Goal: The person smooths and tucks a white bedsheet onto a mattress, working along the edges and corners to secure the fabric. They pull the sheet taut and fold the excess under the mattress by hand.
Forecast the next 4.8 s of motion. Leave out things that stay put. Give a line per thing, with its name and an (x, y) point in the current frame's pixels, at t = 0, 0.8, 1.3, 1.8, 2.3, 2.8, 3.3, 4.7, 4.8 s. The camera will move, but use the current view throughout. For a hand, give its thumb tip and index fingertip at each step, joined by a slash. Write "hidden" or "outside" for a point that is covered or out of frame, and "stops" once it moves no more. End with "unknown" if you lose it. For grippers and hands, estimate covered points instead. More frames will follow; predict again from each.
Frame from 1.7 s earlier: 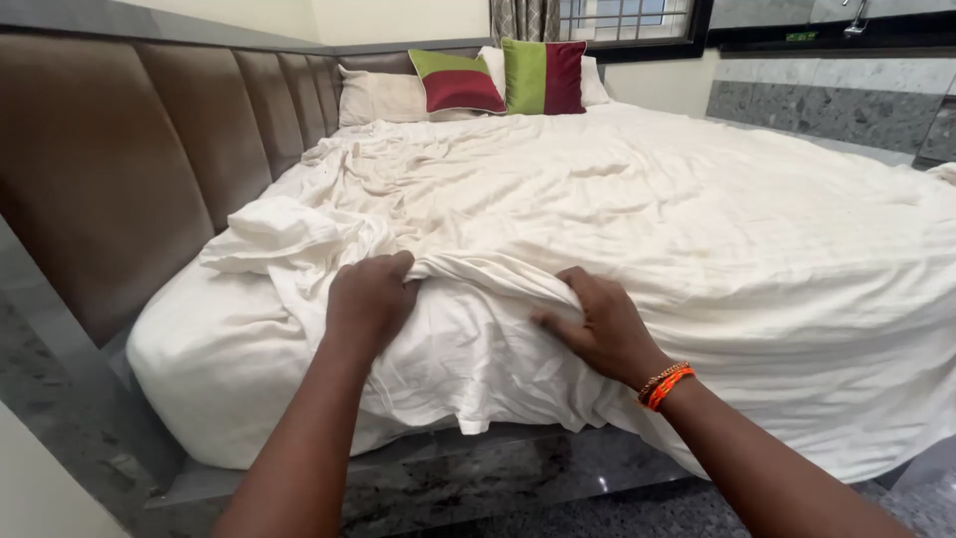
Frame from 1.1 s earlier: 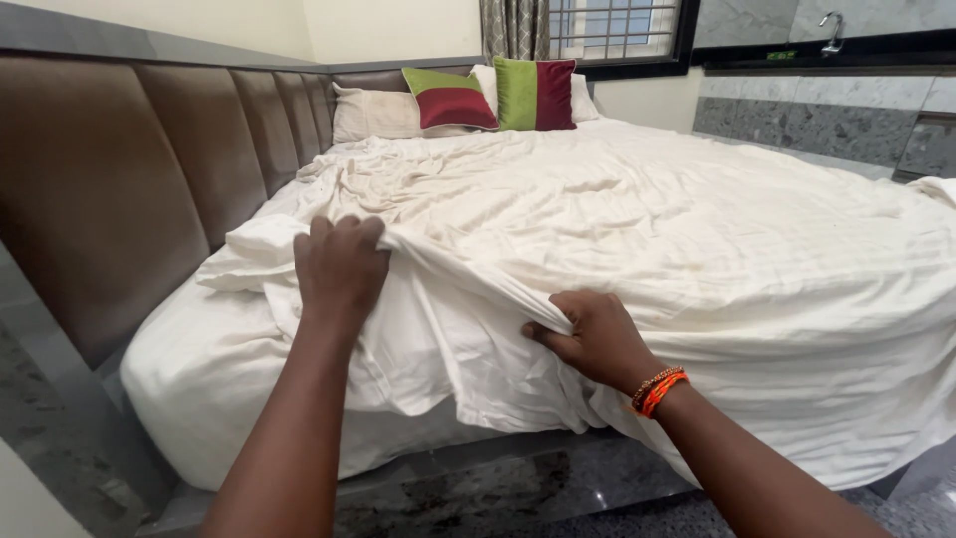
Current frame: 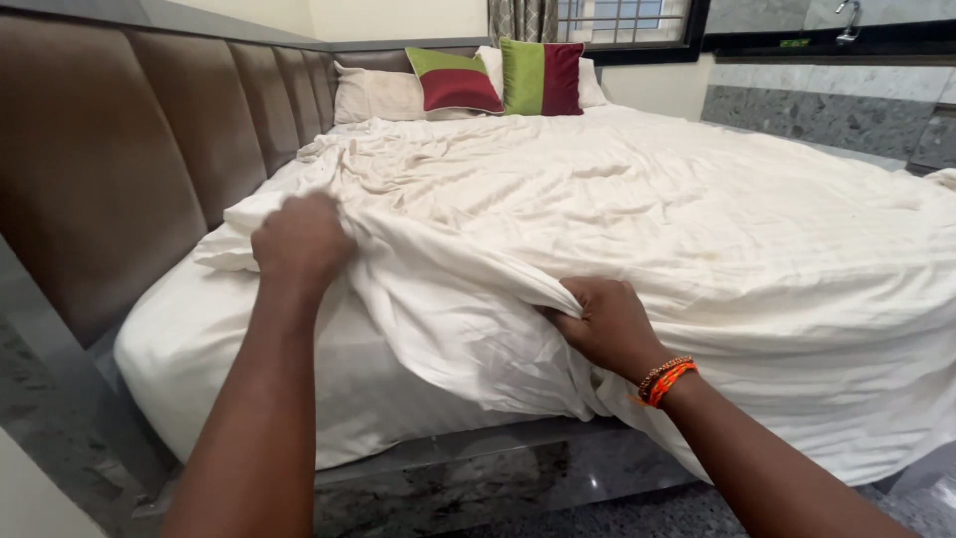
white bedsheet: (597, 229) (604, 225) (606, 226) (613, 212) (608, 214) (608, 215) (618, 212) stops
left hand: (337, 249)/(332, 247) (487, 311)/(489, 236) (481, 293)/(474, 267) (468, 249)/(466, 244) (494, 262)/(489, 208) (530, 279)/(528, 265) (526, 248)/(529, 243) (436, 287)/(411, 221) (410, 325)/(385, 233)
right hand: (541, 305)/(542, 298) (546, 304)/(545, 288) (556, 330)/(578, 311) (581, 293)/(593, 275) (583, 289)/(597, 283) (574, 298)/(590, 292) (601, 266)/(609, 253) (593, 291)/(600, 276) (595, 292)/(601, 278)

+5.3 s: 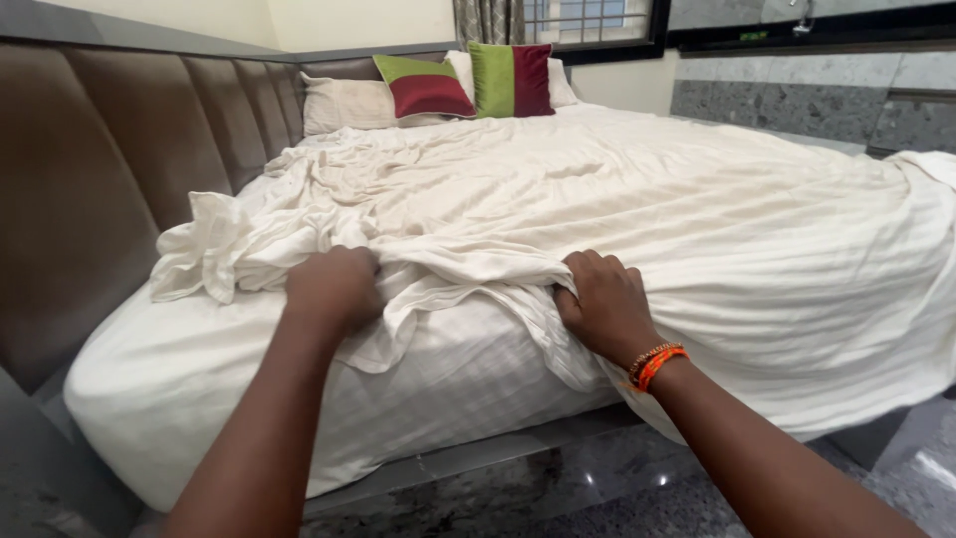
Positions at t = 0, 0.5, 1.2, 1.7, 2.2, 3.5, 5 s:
white bedsheet: (580, 215) (573, 215) (580, 216) (574, 214) (568, 212) (563, 197) (607, 197)
left hand: (371, 289)/(369, 278) (364, 256)/(359, 258) (388, 207)/(375, 206) (480, 251)/(475, 186) (452, 236)/(458, 229) (519, 244)/(511, 233) (560, 228)/(566, 216)
right hand: (562, 292)/(568, 279) (560, 291)/(563, 275) (562, 290)/(569, 277) (564, 288)/(571, 276) (553, 291)/(567, 266) (609, 270)/(613, 263) (625, 271)/(639, 249)

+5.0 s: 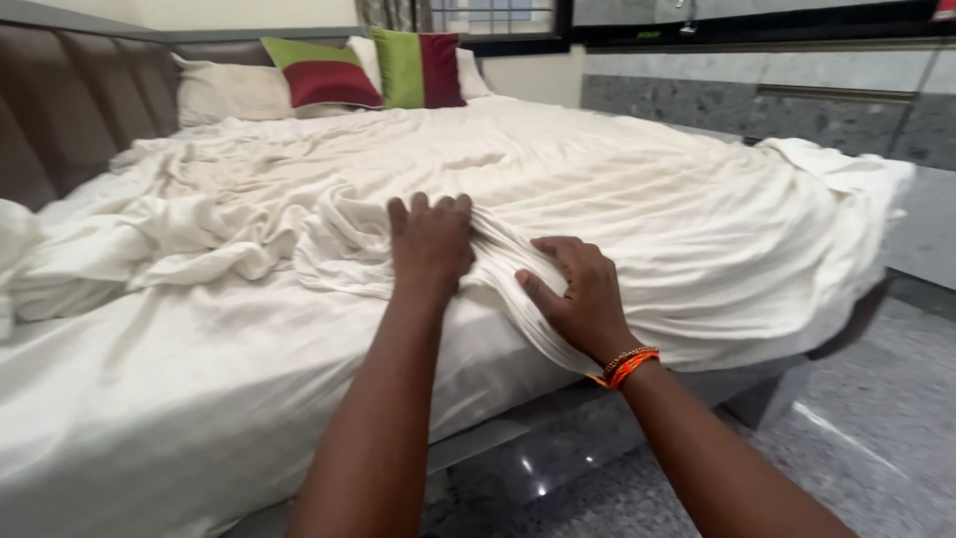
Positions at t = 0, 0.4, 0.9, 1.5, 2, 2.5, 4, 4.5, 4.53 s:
white bedsheet: (500, 194) (510, 190) (525, 196) (568, 206) (566, 211) (568, 185) (586, 176) (590, 172) (592, 171)
left hand: (455, 230)/(461, 216) (500, 210)/(476, 222) (513, 261)/(498, 248) (502, 237)/(493, 229) (508, 246)/(498, 233) (473, 196)/(477, 195) (473, 171)/(463, 159) (591, 242)/(557, 220) (589, 238)/(558, 219)
right hand: (521, 274)/(536, 249) (553, 247)/(555, 247) (546, 243)/(550, 241) (589, 274)/(585, 259) (594, 266)/(588, 261) (641, 245)/(635, 233) (624, 230)/(627, 227) stops

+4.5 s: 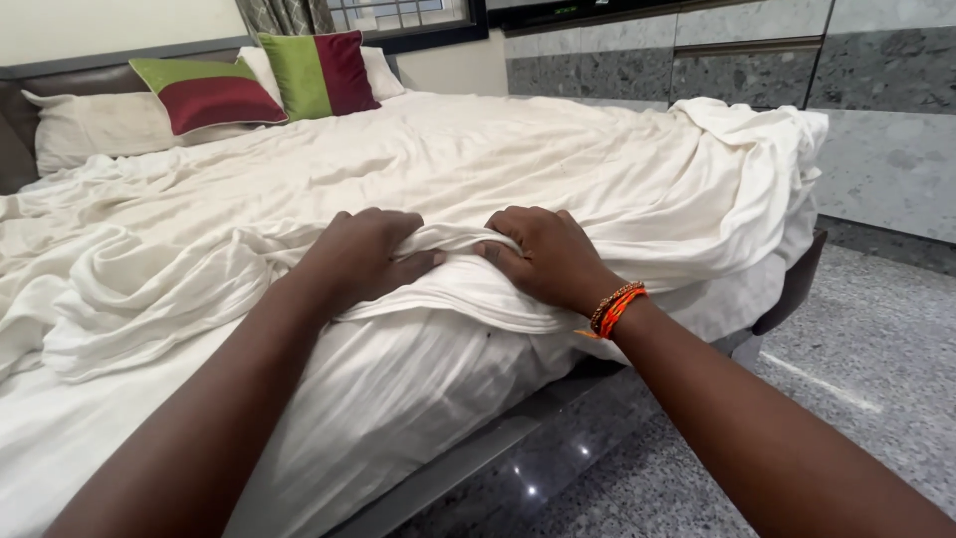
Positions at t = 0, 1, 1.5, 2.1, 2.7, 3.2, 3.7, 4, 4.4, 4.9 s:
white bedsheet: (433, 179) (448, 165) (440, 168) (454, 166) (443, 166) (449, 154) (449, 147) (458, 145) (446, 140) (423, 148)
left hand: (443, 266)/(410, 245) (454, 246)/(453, 184) (426, 211)/(423, 213) (439, 211)/(438, 195) (535, 208)/(499, 204) (491, 200)/(454, 198) (405, 182)/(397, 183) (430, 184)/(412, 156) (486, 200)/(496, 139) (366, 175)/(373, 159)
right hand: (477, 248)/(494, 239) (482, 229)/(490, 226) (505, 226)/(535, 220) (561, 202)/(558, 196) (565, 188)/(574, 197) (548, 207)/(557, 189) (561, 213)/(569, 178) (566, 205)/(567, 181) (577, 188)/(569, 182) (594, 198)/(578, 179)

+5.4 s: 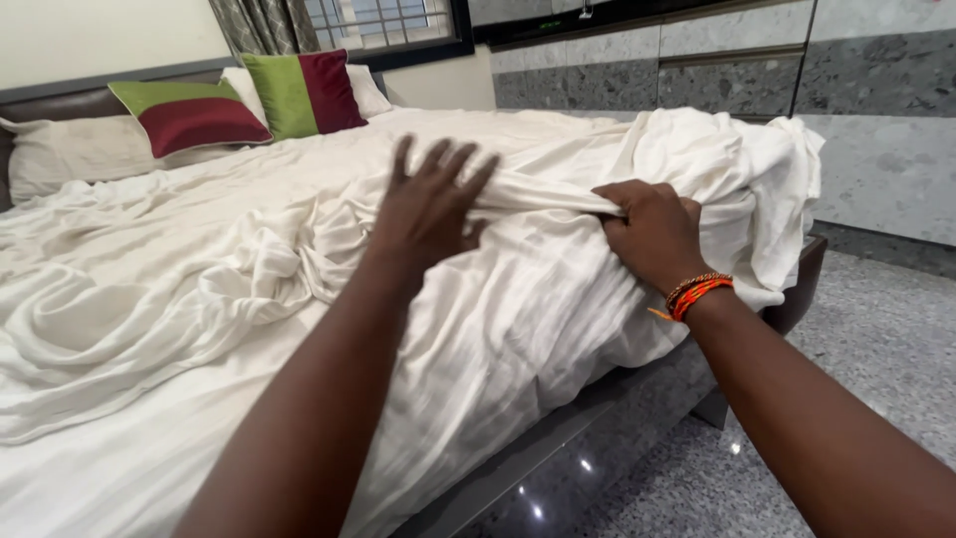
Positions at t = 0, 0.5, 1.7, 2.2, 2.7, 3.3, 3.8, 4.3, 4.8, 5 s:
white bedsheet: (373, 176) (454, 148) (468, 150) (447, 158) (466, 144) (473, 161) (505, 145) (419, 135) (429, 124) (422, 129)
left hand: (468, 224)/(479, 152) (506, 202)/(504, 193) (502, 206)/(502, 200) (360, 179)/(361, 184) (494, 195)/(501, 152) (393, 194)/(386, 191) (397, 208)/(385, 214) (388, 223)/(381, 224) (548, 189)/(550, 180) (516, 177)/(517, 178)
right hand: (607, 218)/(594, 196) (597, 216)/(593, 199) (597, 223)/(589, 196) (595, 222)/(595, 191) (589, 224)/(591, 191) (593, 231)/(590, 194) (588, 191)/(600, 179) (577, 174)/(579, 160) (577, 181)/(578, 165) (564, 181)/(567, 156)

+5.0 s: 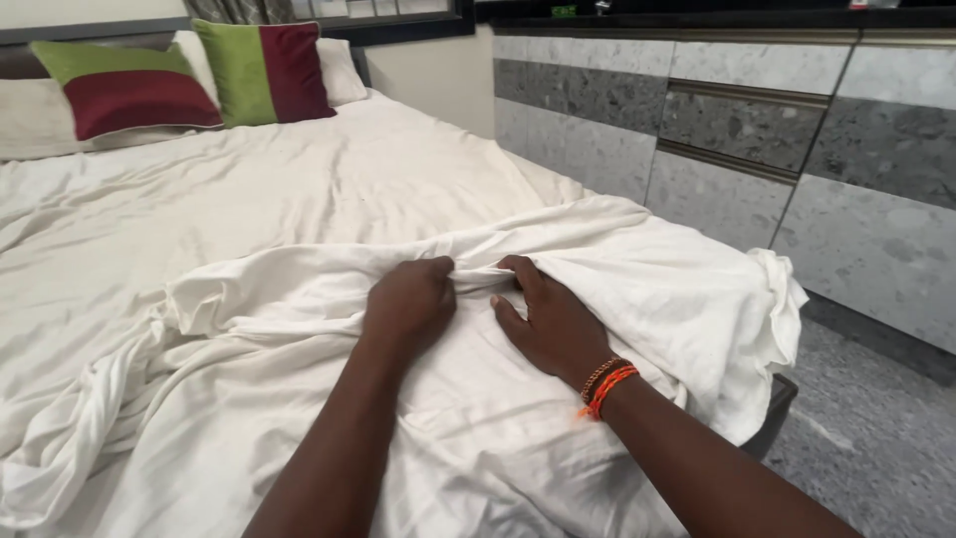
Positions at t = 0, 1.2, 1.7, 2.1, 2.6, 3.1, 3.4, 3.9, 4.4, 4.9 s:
white bedsheet: (336, 224) (414, 206) (402, 201) (362, 209) (360, 210) (378, 197) (422, 189) (447, 177) (442, 165) (414, 173)
left hand: (448, 284)/(452, 279) (377, 292)/(383, 291) (286, 302)/(281, 291) (303, 300)/(300, 310) (327, 301)/(315, 302) (550, 298)/(489, 214) (539, 299)/(482, 242) (410, 250)/(388, 261) (388, 252)/(370, 275) (409, 255)/(377, 254)
right hand: (500, 303)/(509, 268) (573, 297)/(584, 266) (580, 272)/(591, 228) (547, 284)/(551, 259) (465, 311)/(473, 274) (470, 291)/(459, 251) (519, 275)/(501, 231) (554, 256)/(555, 229) (575, 239)/(566, 217) (548, 224)/(526, 208)

